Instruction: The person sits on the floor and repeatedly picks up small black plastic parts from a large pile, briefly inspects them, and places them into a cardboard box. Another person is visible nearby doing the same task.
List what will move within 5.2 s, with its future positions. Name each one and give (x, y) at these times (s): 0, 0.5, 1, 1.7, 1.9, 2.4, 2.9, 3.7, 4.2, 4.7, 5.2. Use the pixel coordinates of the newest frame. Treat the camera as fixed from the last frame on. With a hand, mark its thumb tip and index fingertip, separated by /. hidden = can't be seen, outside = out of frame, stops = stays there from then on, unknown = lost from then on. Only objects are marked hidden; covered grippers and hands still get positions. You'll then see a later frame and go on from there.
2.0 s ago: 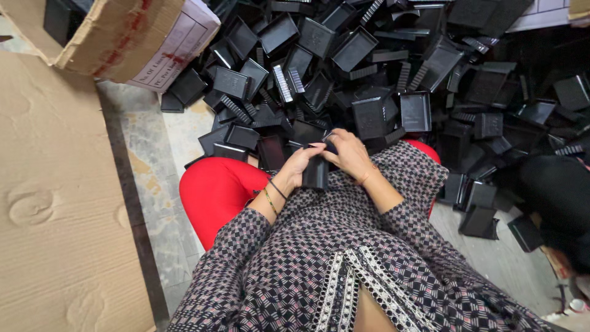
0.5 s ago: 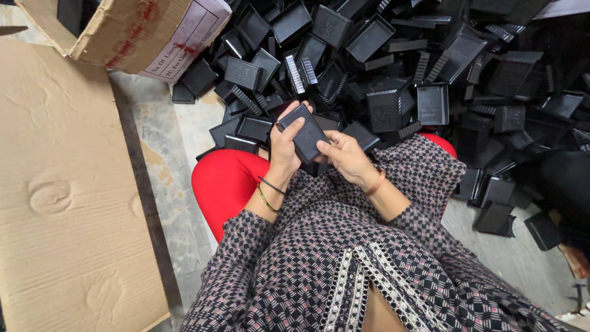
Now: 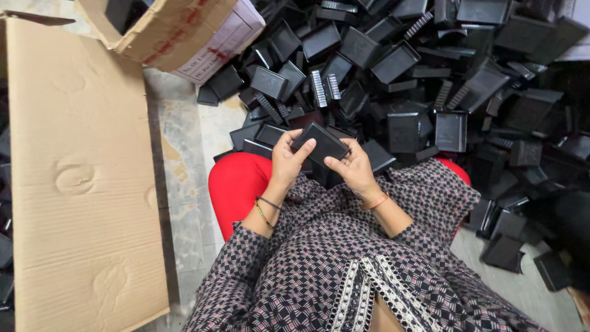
black plastic case: (403, 132) (403, 132) (344, 151) (350, 141) (350, 140) (343, 149) (334, 141) hidden hidden hidden hidden
black plastic tray half: (451, 131) (451, 131) (451, 131) (451, 131) (451, 131) (451, 131) (451, 131) (451, 127) (445, 119) (344, 196) (314, 173)
left hand: (313, 141)/(308, 131) outside (352, 144)/(330, 122) (343, 138)/(344, 135) (339, 129)/(343, 129) (332, 125)/(339, 116) (334, 133)/(331, 121) unknown
right hand: (331, 155)/(337, 137) (401, 132)/(414, 121) (353, 157)/(357, 136) (364, 140)/(373, 113) (346, 155)/(372, 120) (342, 164)/(353, 138) (350, 150)/(347, 142) (421, 135)/(431, 128) (432, 128)/(439, 116) (359, 175)/(362, 166) (509, 128)/(513, 127)

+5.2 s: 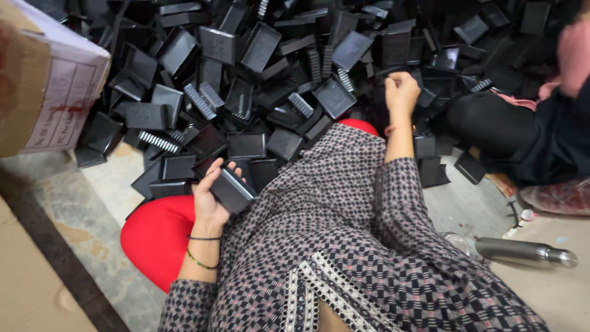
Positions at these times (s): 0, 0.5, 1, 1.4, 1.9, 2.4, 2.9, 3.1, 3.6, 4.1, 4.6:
black plastic tray half: (231, 190) (254, 188) (248, 136) (235, 147) (228, 145) (223, 154) hidden hidden hidden hidden hidden
black plastic cover half: (396, 46) (346, 48) (264, 118) (248, 137) (227, 144) (215, 155) hidden hidden hidden hidden hidden
black plastic tray half: (260, 48) (260, 48) (260, 48) (260, 48) (260, 48) (260, 48) (260, 48) (260, 48) (225, 44) (210, 114) (225, 114)
black plastic cover half: hidden hidden hidden hidden hidden hidden hidden hidden outside outside (240, 78)
left hand: (218, 171)/(222, 159) (245, 166)/(247, 158) (242, 120)/(247, 111) (203, 124)/(224, 114) (229, 136)/(212, 110) (205, 145)/(201, 137) outside outside (183, 93)/(215, 99) (184, 99)/(189, 82) (178, 94)/(203, 88)
right hand: (381, 71)/(385, 68) (355, 42)/(362, 30) (266, 110)/(257, 86) (253, 158)/(253, 123) (251, 154)/(245, 130) (241, 151)/(234, 136) (236, 85)/(235, 72) (216, 20)/(217, 13) (216, 53)/(222, 50) (246, 18)/outside (251, 95)/(247, 67)

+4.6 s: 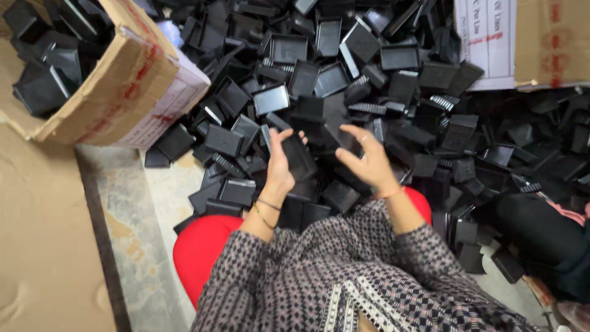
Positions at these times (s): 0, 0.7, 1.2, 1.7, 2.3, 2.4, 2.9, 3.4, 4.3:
black plastic tray half: (298, 157) (305, 177) (297, 180) hidden hidden hidden hidden hidden hidden
black plastic cover half: (339, 136) (317, 184) (306, 186) hidden hidden hidden hidden hidden hidden
black plastic case: hidden hidden hidden (374, 113) (271, 184) (275, 197) (322, 185) (304, 197) hidden
left hand: (273, 133)/(293, 132) (309, 173)/(299, 154) (304, 177)/(292, 174) (94, 15)/outside (273, 177)/(262, 163) (271, 180)/(262, 174) (313, 176)/(314, 173) (263, 169)/(291, 162) (147, 49)/(80, 45)
right hand: (338, 150)/(342, 127) (313, 208)/(318, 181) (329, 180)/(329, 166) (366, 127)/(367, 122) (345, 151)/(339, 139) (347, 152)/(344, 143) (332, 202)/(347, 173) (312, 219)/(314, 194) (302, 145)/(304, 138)

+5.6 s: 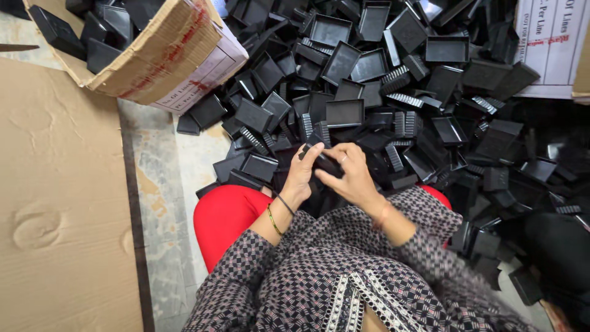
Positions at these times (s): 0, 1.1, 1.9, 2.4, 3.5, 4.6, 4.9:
black plastic case: (320, 159) (314, 163) (204, 62) hidden hidden hidden hidden
black plastic case: hidden hidden hidden (307, 118) (306, 112) (260, 91) hidden
left hand: (319, 146)/(320, 147) (323, 171)/(312, 156) (211, 84)/(206, 80) (300, 118)/(281, 89) (298, 117)/(303, 113) (234, 105)/(250, 88) (223, 112)/(241, 107)
right hand: (325, 166)/(330, 146) (336, 179)/(329, 171) (329, 116)/(332, 99) (325, 113)/(328, 108) (305, 138)/(318, 107) (274, 98)/(285, 78) (239, 25)/outside

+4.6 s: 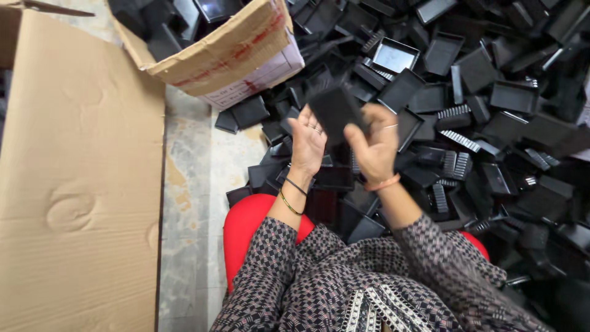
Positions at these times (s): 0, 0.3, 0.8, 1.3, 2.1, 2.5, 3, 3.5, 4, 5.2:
black plastic case: hidden hidden (323, 117) (309, 140) (343, 139) (340, 144) (352, 125) (368, 137) (318, 12) hidden
left hand: (297, 118)/(314, 102) (275, 119)/(292, 117) (301, 114)/(307, 114) (306, 122)/(302, 118) (326, 122)/(339, 128) (321, 121)/(339, 117) (353, 135)/(342, 123) (364, 149)/(361, 138) (281, 114)/(292, 105) (331, 126)/(342, 135)
right hand: (350, 122)/(367, 105) (323, 39)/(323, 10) (338, 113)/(339, 111) (351, 101)/(353, 100) (344, 158)/(356, 140) (336, 160)/(345, 139) (362, 144)/(355, 138) (374, 125)/(366, 121) (313, 26)/(324, 11) (381, 129)/(382, 120)

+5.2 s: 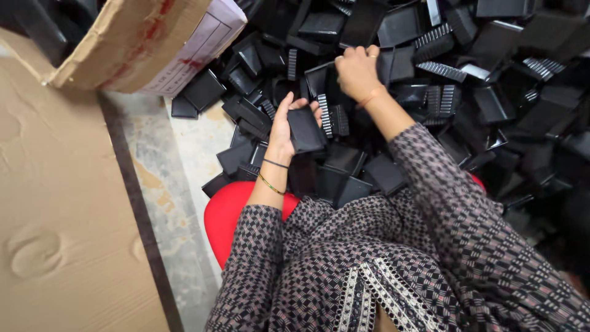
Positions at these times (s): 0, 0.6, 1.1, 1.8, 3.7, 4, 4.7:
black plastic case: (305, 129) (314, 113) (305, 125) (308, 123) hidden hidden hidden
black plastic tray half: hidden hidden hidden hidden hidden (263, 88) (260, 111)
left hand: (288, 91)/(305, 99) (273, 96)/(299, 84) (267, 100)/(292, 90) (278, 99)/(295, 98) (218, 100)/(242, 92) (232, 92)/(251, 88) (242, 87)/(239, 85)
right hand: (346, 82)/(344, 71) (318, 131)/(324, 107) (313, 140)/(318, 116) (307, 148)/(311, 112) unknown

